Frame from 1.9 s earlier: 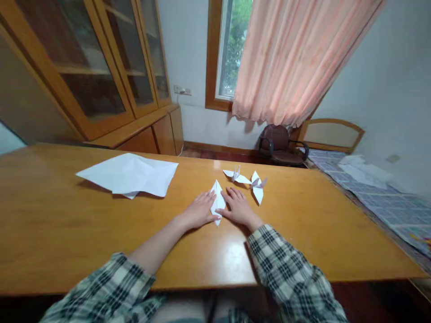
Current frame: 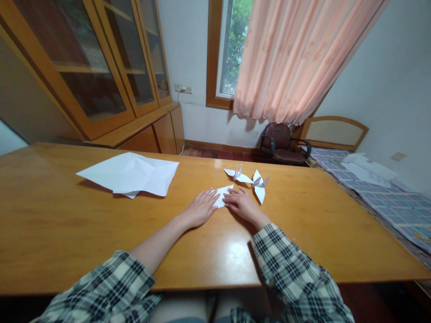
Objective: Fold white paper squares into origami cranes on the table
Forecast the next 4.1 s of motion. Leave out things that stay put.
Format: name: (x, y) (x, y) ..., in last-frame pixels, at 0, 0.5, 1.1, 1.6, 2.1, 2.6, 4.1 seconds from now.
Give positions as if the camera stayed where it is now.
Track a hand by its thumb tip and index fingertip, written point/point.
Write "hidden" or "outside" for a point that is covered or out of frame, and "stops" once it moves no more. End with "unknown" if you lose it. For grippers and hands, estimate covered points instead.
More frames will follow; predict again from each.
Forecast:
left hand: (217, 207)/(221, 196) (212, 203)/(222, 198) (218, 208)/(223, 199) (220, 211)/(224, 200) (218, 209)/(220, 203) (218, 208)/(218, 202) (216, 200)/(212, 203)

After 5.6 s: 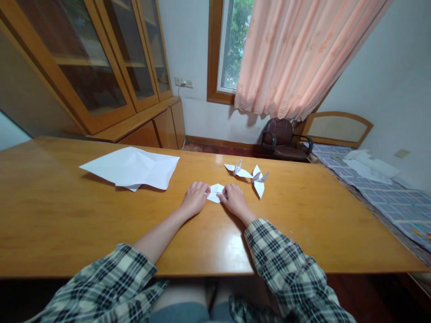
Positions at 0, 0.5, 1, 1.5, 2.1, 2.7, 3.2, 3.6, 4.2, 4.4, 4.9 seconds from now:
left hand: (206, 194)/(209, 194) (215, 192)/(214, 190) (214, 192)/(214, 189) (214, 192)/(215, 190) (215, 194)/(218, 196) (219, 201)/(222, 195) (217, 200)/(223, 198) (218, 209)/(223, 198) (214, 203)/(216, 195) (214, 201)/(214, 196) (214, 198)/(213, 199)
right hand: (219, 194)/(224, 195) (219, 194)/(224, 194) (228, 195)/(231, 194) (226, 188)/(225, 186) (223, 197)/(227, 199) (233, 200)/(220, 195) (231, 201)/(222, 196) (229, 203)/(224, 199) (222, 202)/(220, 200) (222, 202)/(220, 199) (218, 203)/(217, 200)

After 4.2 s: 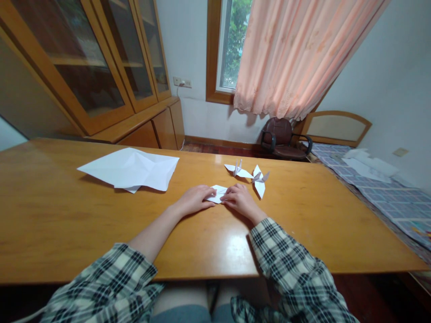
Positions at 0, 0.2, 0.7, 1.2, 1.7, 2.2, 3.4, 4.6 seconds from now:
left hand: (215, 204)/(216, 196) (215, 202)/(215, 197) (215, 199)/(214, 200) (214, 197)/(214, 198) (212, 196)/(214, 197) stops
right hand: (223, 203)/(221, 200) (222, 202)/(221, 200) (219, 204)/(217, 201) (218, 198)/(219, 198) (220, 195)/(224, 197) (219, 194)/(223, 195) (222, 195)/(225, 194) (224, 200)/(219, 196)

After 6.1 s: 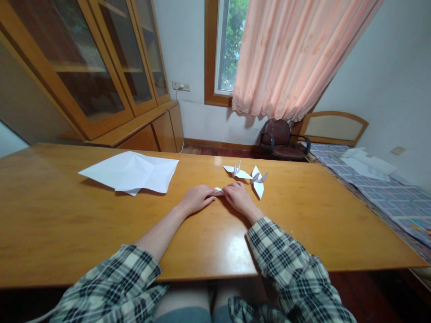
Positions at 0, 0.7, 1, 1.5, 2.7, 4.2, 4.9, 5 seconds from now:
folded white origami paper: (218, 191) (218, 201) (219, 197) (219, 197) (219, 192) stops

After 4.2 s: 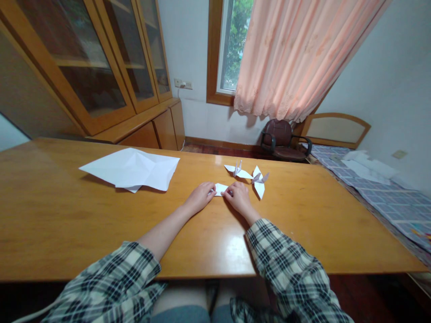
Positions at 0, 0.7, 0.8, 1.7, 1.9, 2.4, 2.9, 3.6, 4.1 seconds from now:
right hand: (223, 192)/(227, 195) (223, 192)/(227, 194) (223, 192)/(227, 193) (224, 192)/(228, 190) (222, 193)/(228, 190) (228, 192)/(229, 190) (231, 188)/(228, 185) (222, 194)/(221, 189) (225, 193)/(223, 193)

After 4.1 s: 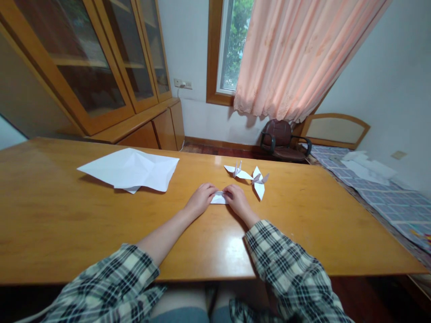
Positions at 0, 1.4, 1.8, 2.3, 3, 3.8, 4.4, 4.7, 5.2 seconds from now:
folded white origami paper: (218, 197) (218, 199) (219, 199) (219, 199) (220, 199) (219, 198) (220, 183) (215, 182) (215, 189)
left hand: (214, 194)/(219, 193) (210, 197)/(218, 196) (216, 206)/(220, 198) (217, 199)/(221, 198) (215, 203)/(222, 198) (215, 201)/(216, 189) (216, 193)/(212, 193) (216, 190)/(210, 182) (218, 193)/(216, 188)
right hand: (225, 194)/(223, 194) (226, 200)/(220, 198) (226, 199)/(221, 198) (221, 204)/(218, 197) (224, 204)/(229, 195) (225, 203)/(227, 194) (239, 182)/(241, 175) (219, 182)/(224, 184) (217, 187)/(222, 186)

